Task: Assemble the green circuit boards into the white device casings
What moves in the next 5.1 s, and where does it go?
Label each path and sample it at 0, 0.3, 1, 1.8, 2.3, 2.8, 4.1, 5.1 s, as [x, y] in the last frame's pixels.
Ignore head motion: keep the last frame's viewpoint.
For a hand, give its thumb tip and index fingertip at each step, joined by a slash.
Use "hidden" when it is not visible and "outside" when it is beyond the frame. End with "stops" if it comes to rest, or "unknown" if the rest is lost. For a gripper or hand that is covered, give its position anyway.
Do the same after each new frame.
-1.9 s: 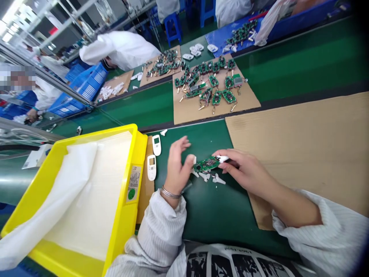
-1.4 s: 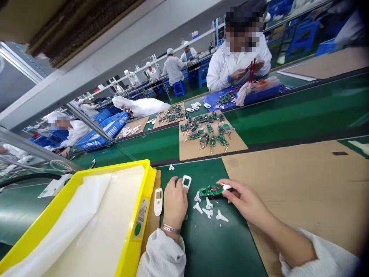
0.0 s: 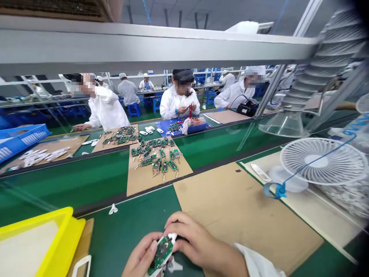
green circuit board: [162, 252] [161, 261] [160, 263] [165, 258] [163, 255] [160, 275] [159, 254] [162, 253]
white device casing with screen window: [159, 265] [157, 274] [155, 270] [157, 253] [162, 249] [163, 268] [160, 260] [162, 258]
white plastic probe tip: [172, 237] [170, 243] [174, 245] [174, 246] [177, 243] [176, 272] [144, 238] [146, 238]
left hand: [159, 239]/[165, 239] [165, 245]/[168, 239] [156, 238]/[170, 240] [168, 251]/[173, 244] [169, 262]/[173, 244] outside/[171, 262] [147, 242]/[148, 244] [150, 242]/[151, 243]
right hand: [171, 248]/[162, 241] [170, 250]/[161, 243] [175, 248]/[161, 244] [177, 246]/[164, 243] [172, 249]/[170, 230] [171, 276]/[168, 266] [160, 265]/[162, 263] [166, 254]/[167, 271]

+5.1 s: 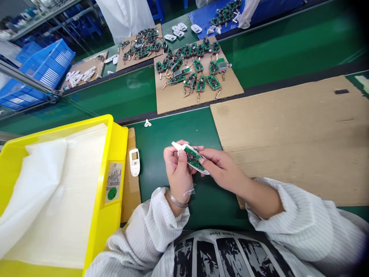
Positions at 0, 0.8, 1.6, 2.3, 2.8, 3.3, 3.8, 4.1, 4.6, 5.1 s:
white plastic probe tip: [178, 146] [174, 143] [183, 140] [196, 141] [197, 142] [199, 143] [186, 142] [189, 145] [183, 142] [187, 144]
small clear screen cover: hidden hidden [203, 155] [198, 156] [199, 156] [200, 158] [191, 158] [195, 161] [203, 158] [195, 159]
left hand: [182, 149]/[182, 150] [184, 147]/[178, 145] [183, 145]/[195, 138] [187, 145]/[203, 151] [188, 146]/[203, 153] [191, 148]/[209, 152] [183, 149]/[198, 141] [187, 154]/[199, 143] [183, 152]/[195, 142] [185, 152]/[196, 145]
right hand: [198, 160]/[197, 169] [194, 188]/[188, 191] [205, 152]/[206, 151] [205, 157]/[205, 159] [201, 156]/[204, 158] [201, 157]/[209, 151] [200, 156]/[204, 147] [197, 160]/[203, 159] [203, 156]/[210, 159] [199, 157]/[201, 161]

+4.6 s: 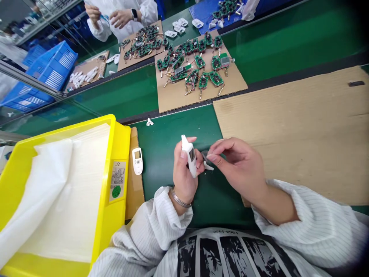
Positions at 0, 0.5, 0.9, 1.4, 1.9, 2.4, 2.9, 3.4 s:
white device casing with screen window: [190, 158] [195, 161] [197, 162] [198, 162] [197, 162] [198, 163] [200, 165] [202, 165]
white plastic probe tip: [184, 141] [189, 142] [190, 143] [191, 143] [191, 143] [190, 144] [197, 142] [198, 143]
small clear screen cover: [205, 156] [197, 157] [198, 158] [199, 158] [199, 158] [199, 160] [200, 160] [202, 158]
left hand: [184, 151]/[197, 141] [186, 150]/[198, 143] [189, 152]/[202, 144] [190, 152]/[202, 145] [190, 152]/[202, 144] [190, 153]/[204, 146] [192, 149]/[207, 150] [196, 150]/[209, 147]
right hand: [205, 155]/[213, 157] [201, 155]/[203, 159] [200, 154]/[202, 157] [201, 154]/[202, 157] [201, 155]/[204, 159] [198, 157]/[205, 150] [201, 154]/[202, 148] [198, 169]/[201, 149]

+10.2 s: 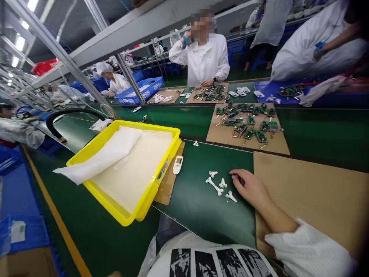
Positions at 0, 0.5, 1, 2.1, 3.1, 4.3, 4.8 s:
bunch of green circuit boards: [258, 132] [258, 132] [249, 127] [256, 123] [286, 171] stops
right hand: [234, 176]/[230, 175] [244, 179]/[237, 178] [247, 127]/[252, 120] [227, 144]/[224, 127] [259, 142]/[261, 137] [257, 169]/[247, 166] [239, 158]/[232, 154]

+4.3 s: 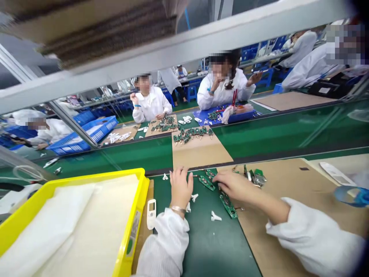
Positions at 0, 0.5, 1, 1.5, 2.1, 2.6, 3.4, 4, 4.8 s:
green circuit board with display: [208, 182] [202, 180] [188, 196] [195, 201] [199, 204] [198, 203] [183, 196] [179, 195] [197, 205]
white plastic probe tip: hidden hidden hidden hidden hidden hidden [193, 195] [193, 195] [211, 196]
left hand: [190, 174]/[190, 169] [194, 198]/[194, 195] [185, 193]/[185, 187] [190, 196]/[194, 189] [195, 200]/[200, 194] [194, 200]/[197, 193] [180, 191]/[181, 189] [174, 190]/[175, 186] [202, 209]/[204, 198]
right hand: [221, 184]/[213, 183] [205, 179]/[199, 177] [199, 191]/[196, 188] [204, 198]/[201, 193] [201, 198]/[203, 197] [199, 202]/[200, 195] unknown

